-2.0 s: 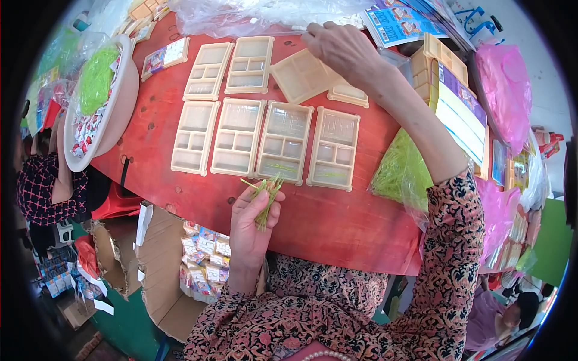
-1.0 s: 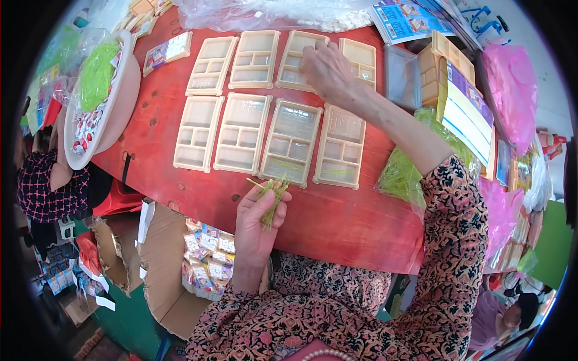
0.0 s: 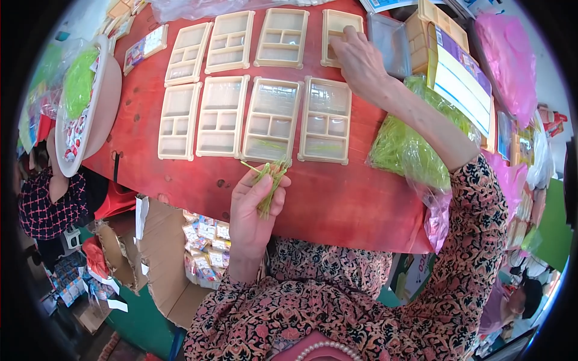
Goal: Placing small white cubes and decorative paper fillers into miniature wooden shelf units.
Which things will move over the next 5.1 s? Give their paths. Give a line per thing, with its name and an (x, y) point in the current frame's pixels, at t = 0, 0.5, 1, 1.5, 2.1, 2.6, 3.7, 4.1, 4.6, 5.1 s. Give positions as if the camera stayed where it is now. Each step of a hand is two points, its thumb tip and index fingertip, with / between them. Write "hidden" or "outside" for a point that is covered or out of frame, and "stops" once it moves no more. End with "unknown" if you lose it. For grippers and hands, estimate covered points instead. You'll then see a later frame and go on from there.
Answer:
beige compartment tray: (341, 38) (325, 39) (319, 38) stops
bunch of thin green sticks: (269, 185) (275, 182) (280, 175) (293, 171) (280, 173) (285, 165) (290, 159) (285, 159) (274, 157) (274, 160)
left hand: (263, 176)/(273, 165) (269, 174)/(278, 163) (277, 166)/(286, 153) (291, 162)/(300, 148) (279, 162)/(287, 151) (290, 155)/(297, 143) (288, 153)/(296, 138) (283, 151)/(290, 136) (272, 146)/(280, 131) (271, 150)/(277, 135)
right hand: (350, 58)/(341, 51) (333, 56)/(321, 50) (315, 63)/(315, 62) (315, 141)/(320, 144) (347, 44)/(350, 51) (300, 80)/(305, 85) (301, 121)/(302, 122) (305, 42)/(306, 42) (287, 88)/(291, 92) (289, 108)/(294, 106)

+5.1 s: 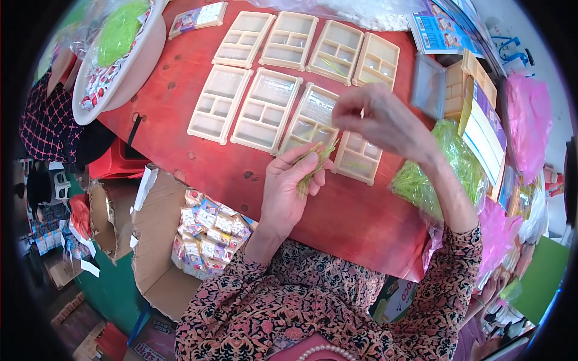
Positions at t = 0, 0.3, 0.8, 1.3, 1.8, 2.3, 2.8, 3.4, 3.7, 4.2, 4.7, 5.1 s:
bunch of thin green sticks: (312, 165) (303, 166) (299, 168) (298, 160) (266, 174) (230, 172) (237, 173) (245, 166) (246, 164) (248, 162) (255, 168) (219, 177)
left hand: (312, 156)/(320, 143) (300, 154)/(310, 143) (294, 154)/(305, 144) (293, 147)/(303, 135) (266, 155)/(273, 143) (222, 157)/(228, 144) (230, 158)/(236, 144) (241, 152)/(244, 139) (240, 152)/(244, 140) (245, 149)/(250, 136) (250, 150)/(257, 137) (211, 161)/(216, 148)
right hand: (340, 121)/(344, 121) (332, 44)/(335, 47) (302, 52)/(309, 52) (309, 127)/(316, 129) (331, 107)/(337, 108) (296, 119)/(275, 110) (248, 121)/(251, 118) (289, 93)/(293, 92) (269, 42)/(273, 43) (257, 54)/(266, 61) (258, 111)/(266, 112) (225, 106)/(227, 108)

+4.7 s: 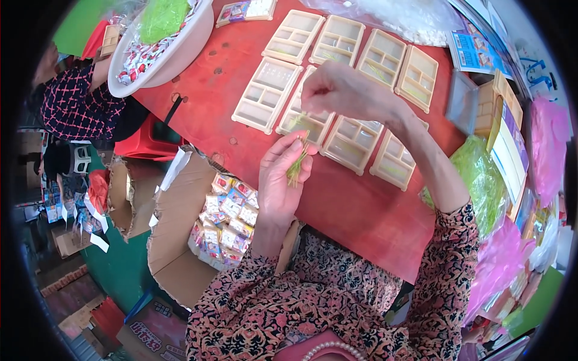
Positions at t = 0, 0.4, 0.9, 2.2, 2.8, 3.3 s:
bunch of thin green sticks: (297, 160) (259, 165) (255, 163) (476, 201) hidden hidden
pink plastic bag of red-and-white sachets: (497, 262) (497, 262) (497, 262) (503, 262) (494, 261) (478, 251)
left hand: (295, 142)/(302, 131) (254, 148)/(259, 137) (250, 146)/(254, 132) (491, 193)/(492, 192) (485, 189)/(485, 188) (477, 186)/(480, 190)
right hand: (308, 105)/(314, 108) (272, 97)/(273, 100) (308, 83)/(312, 87) (507, 190)/(501, 190) (514, 219)/(509, 219) (516, 245)/(513, 240)

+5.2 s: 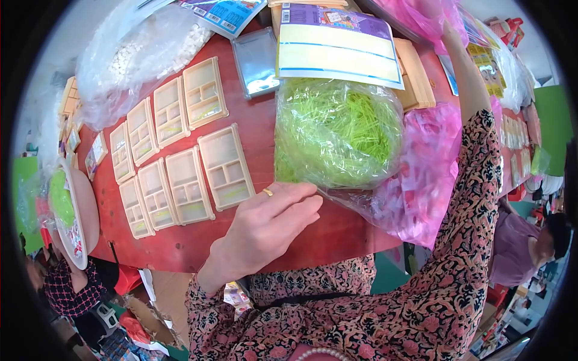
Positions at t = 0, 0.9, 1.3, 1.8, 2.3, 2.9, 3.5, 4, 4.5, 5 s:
bunch of small pink packets: hidden hidden hidden hidden (345, 132) (263, 206) (255, 218) (233, 238) (233, 223) (224, 220)
small pink packet: hidden hidden hidden hidden hidden hidden (294, 195) (237, 191) stops
small pink packet: hidden hidden hidden hidden hidden hidden hidden hidden (232, 194) (215, 89)
left hand: (308, 217)/(313, 200) (242, 315)/(337, 268) (277, 266)/(320, 251) (290, 232)/(318, 229) (247, 181)/(302, 165) (238, 185)/(268, 174) (242, 203)/(264, 193) (221, 229)/(237, 216) (224, 216)/(239, 203) (210, 207)/(226, 202)
right hand: (433, 2)/(433, 3) (451, 13)/(454, 14) outside outside (345, 107)/(320, 119) (276, 196)/(241, 174) (274, 184)/(271, 182) (218, 189)/(211, 188) (234, 183)/(237, 179) (220, 80)/(224, 83)

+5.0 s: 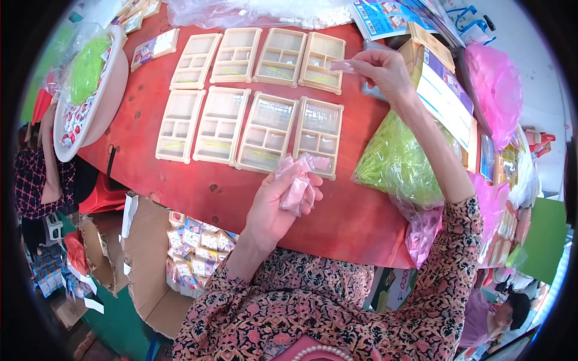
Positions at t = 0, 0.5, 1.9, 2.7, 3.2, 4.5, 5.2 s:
bunch of small pink packets: (295, 183) (291, 177) (273, 178) (251, 179) (243, 175) (223, 176) (235, 179)
small pink packet: (341, 66) (315, 76) stops
small pink packet: hidden hidden hidden (241, 61) (227, 71) stops
left hand: (289, 164)/(306, 168) (286, 158)/(303, 161) (270, 156)/(289, 156) (246, 155)/(260, 154) (230, 151)/(250, 148) (204, 156)/(226, 150) (234, 165)/(241, 148)
right hand: (353, 63)/(351, 67) (323, 81)/(326, 86) (278, 90)/(282, 92) (251, 56)/(254, 58) (242, 69)/(248, 69) (206, 64)/(212, 67) (232, 155)/(237, 153)

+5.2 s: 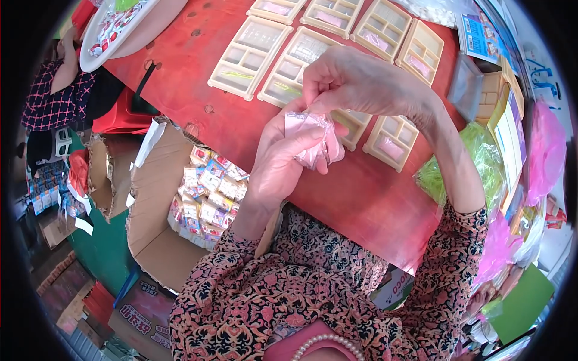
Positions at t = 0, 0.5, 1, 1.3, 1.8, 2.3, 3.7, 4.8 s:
bunch of small pink packets: (311, 138) (288, 137) (247, 135) (242, 132) (264, 121) (259, 129) (287, 143) (371, 154)
small pink packet: hidden (308, 112) (235, 62) (230, 77) stops
small pink packet: hidden hidden hidden hidden hidden (303, 79) (290, 89) (290, 89)
left hand: (321, 123)/(326, 105) (292, 123)/(300, 111) (242, 122)/(254, 109) (234, 120)/(245, 106) (264, 109)/(270, 97) (258, 114)/(266, 104) (290, 120)/(300, 123) (379, 128)/(387, 137)
right hand: (316, 109)/(320, 110) (322, 97)/(323, 99) (255, 57)/(255, 58) (268, 50)/(271, 51) (281, 108)/(283, 107) (309, 72)/(312, 75) (343, 97)/(340, 94) (421, 221)/(423, 212)

